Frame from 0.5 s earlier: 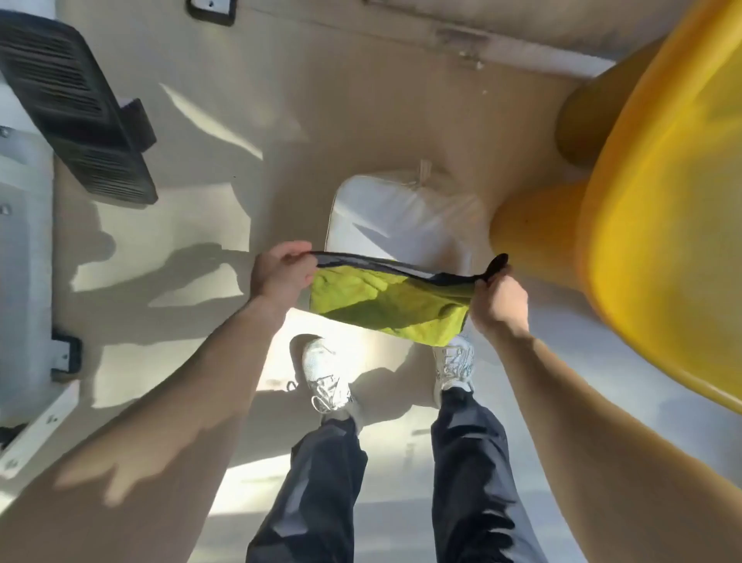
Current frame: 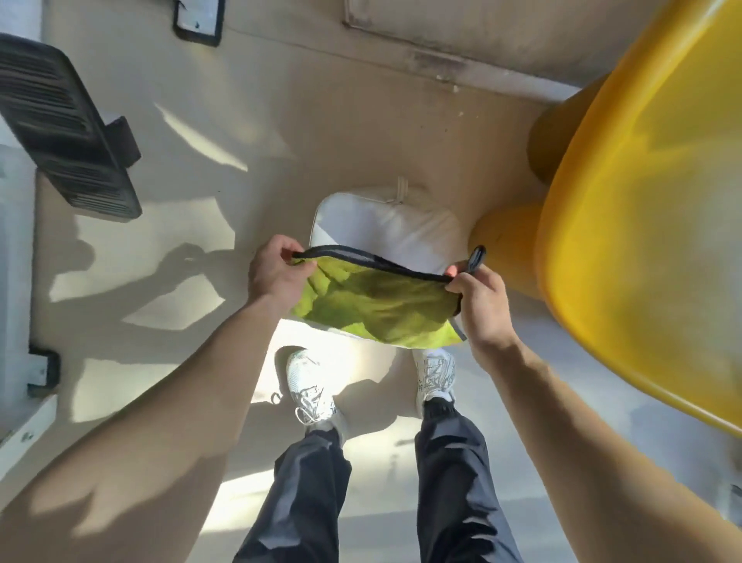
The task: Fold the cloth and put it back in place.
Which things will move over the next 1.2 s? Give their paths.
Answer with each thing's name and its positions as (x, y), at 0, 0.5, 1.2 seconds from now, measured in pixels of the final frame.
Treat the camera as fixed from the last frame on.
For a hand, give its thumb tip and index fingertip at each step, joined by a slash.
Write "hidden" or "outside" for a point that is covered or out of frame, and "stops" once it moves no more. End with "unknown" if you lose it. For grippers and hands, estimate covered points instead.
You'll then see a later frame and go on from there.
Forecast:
green cloth with black trim: (380, 300) (386, 156) (390, 245)
left hand: (313, 263)/(303, 252) (287, 238)/(278, 229) (331, 231)/(305, 217)
right hand: (449, 288)/(444, 281) (515, 234)/(495, 226) (473, 240)/(484, 234)

